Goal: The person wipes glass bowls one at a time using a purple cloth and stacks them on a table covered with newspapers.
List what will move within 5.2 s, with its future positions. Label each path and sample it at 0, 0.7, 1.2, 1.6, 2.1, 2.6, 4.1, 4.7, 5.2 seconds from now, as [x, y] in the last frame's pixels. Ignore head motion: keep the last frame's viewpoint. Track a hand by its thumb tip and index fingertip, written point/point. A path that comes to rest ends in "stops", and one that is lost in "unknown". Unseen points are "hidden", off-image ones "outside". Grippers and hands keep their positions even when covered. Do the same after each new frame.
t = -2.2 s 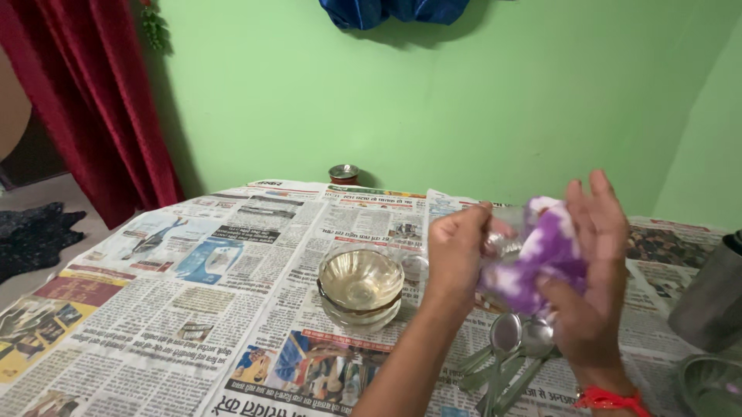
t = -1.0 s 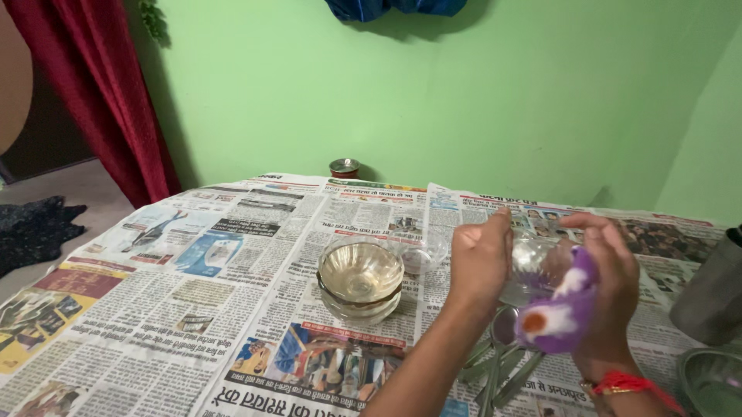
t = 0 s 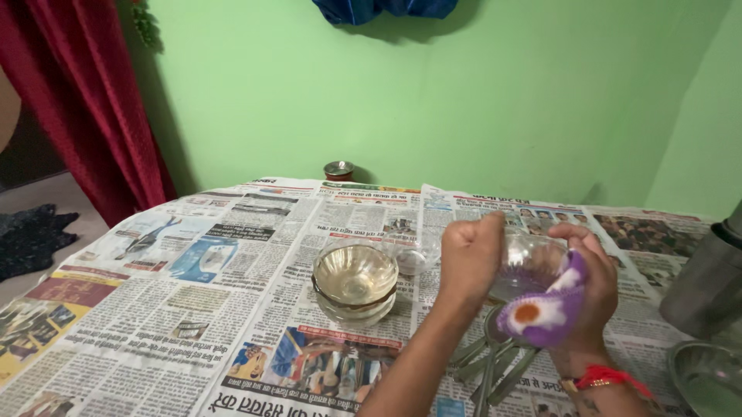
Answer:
purple and white cloth: [550, 306] [519, 320] [518, 312] [551, 314] [538, 310] [555, 313] [545, 285] [544, 287] [541, 291]
clear glass bowl: [527, 262] hidden hidden [534, 262] [520, 255] [529, 265] [529, 243] [560, 238] [559, 240]
left hand: [497, 211]/[494, 257] [551, 230]/[529, 255] [536, 225]/[518, 259] [534, 212]/[509, 266] [559, 240]/[535, 257] [520, 204]/[499, 256] [456, 201]/[510, 224] [522, 196]/[572, 217] [511, 197]/[575, 196]
right hand: [561, 243]/[547, 256] [562, 236]/[537, 232] [564, 242]/[542, 239] [564, 238]/[554, 251] [574, 240]/[547, 251] [554, 247]/[546, 258] [562, 243]/[578, 242] [597, 253]/[637, 220] [558, 255]/[604, 216]

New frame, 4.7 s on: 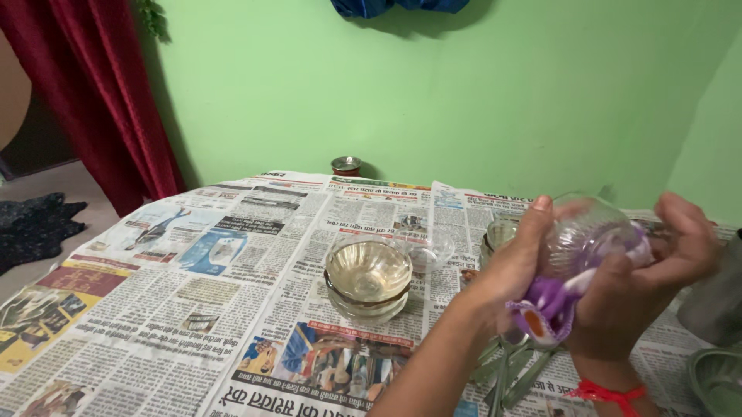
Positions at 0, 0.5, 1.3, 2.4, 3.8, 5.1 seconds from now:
purple and white cloth: [566, 290] [564, 293] [565, 270] [551, 242] [549, 227] [544, 251]
clear glass bowl: [583, 239] [587, 242] [565, 220] [534, 222] [531, 223] [433, 237]
left hand: [544, 194]/[594, 218] [535, 195]/[600, 196] [532, 197]/[542, 218] [489, 193]/[523, 205] [551, 227]/[535, 182] [423, 221]/[409, 221]
right hand: [624, 255]/[669, 221] [584, 256]/[634, 216] [524, 264]/[635, 201] [580, 221]/[604, 216] [571, 234]/[534, 222] [528, 253]/[548, 230]

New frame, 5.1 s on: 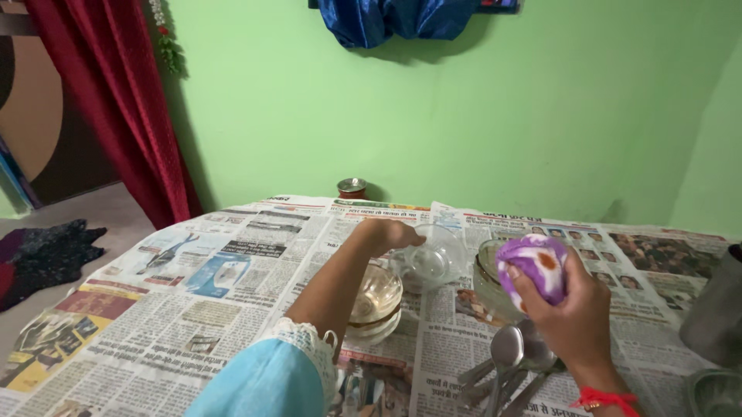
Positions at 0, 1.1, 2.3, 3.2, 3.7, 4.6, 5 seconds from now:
purple and white cloth: [533, 268] [543, 269] [613, 259] [577, 256] [563, 264] [538, 271] [540, 304]
clear glass bowl: [430, 255] [416, 263] stops
clear glass bowl: [496, 262] [496, 262] [527, 270] [503, 240] [499, 252] [499, 269] [512, 296]
left hand: [422, 240]/[409, 239] [412, 267]/[385, 246] [541, 270]/[531, 274] [454, 227]/[472, 236] [447, 232]/[461, 246] [463, 233]/[471, 271] [498, 246]/[503, 293]
right hand: [517, 270]/[538, 247] [532, 269]/[544, 252] [612, 258]/[653, 252] [567, 256]/[598, 242] [553, 258]/[564, 254] [546, 258]/[549, 243] [538, 277]/[531, 287]

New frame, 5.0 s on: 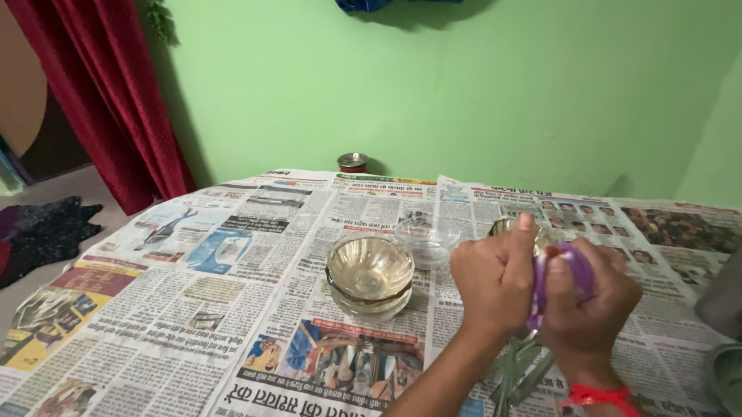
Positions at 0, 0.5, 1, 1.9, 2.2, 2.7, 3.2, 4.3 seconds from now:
purple and white cloth: [561, 280] [560, 272] [542, 285] [579, 284] [580, 286] [568, 279] [573, 275] [596, 254]
clear glass bowl: [533, 272] [522, 275] [520, 279] [528, 276] [546, 274] [537, 269] [540, 259] [557, 242]
left hand: [521, 219]/[524, 270] [479, 214]/[484, 268] [506, 220]/[517, 273] [458, 243]/[480, 255] [511, 230]/[526, 263] [546, 227]/[525, 276] [513, 214]/[514, 246] [505, 206]/[563, 239]
right hand: [561, 252]/[551, 262] [580, 243]/[561, 245] [551, 260]/[538, 255] [617, 257]/[586, 252] [579, 247]/[584, 246] [586, 250]/[573, 252] [598, 237]/[570, 254] [629, 261]/[625, 230]

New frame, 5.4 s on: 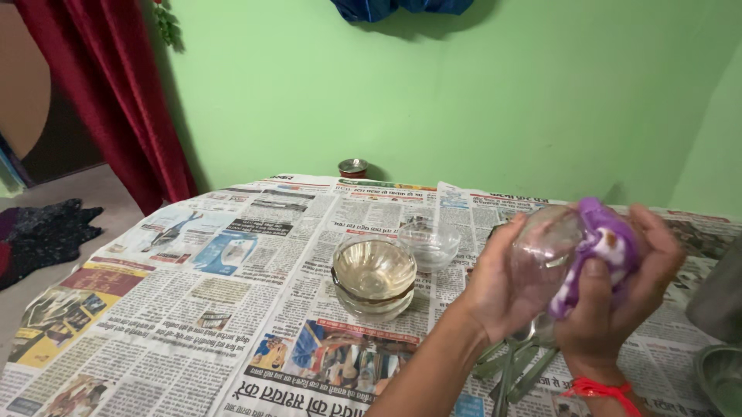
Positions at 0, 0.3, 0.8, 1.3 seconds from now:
purple and white cloth: [596, 255] [585, 249] [547, 272] [585, 259]
clear glass bowl: [553, 250] [538, 243] [542, 250] [546, 258]
left hand: [523, 208]/[587, 216] [496, 215]/[569, 224] [527, 208]/[582, 246] [534, 223]/[581, 236]
right hand: [594, 262]/[621, 222] [589, 250]/[602, 214] [532, 272]/[546, 229] [585, 261]/[587, 226]

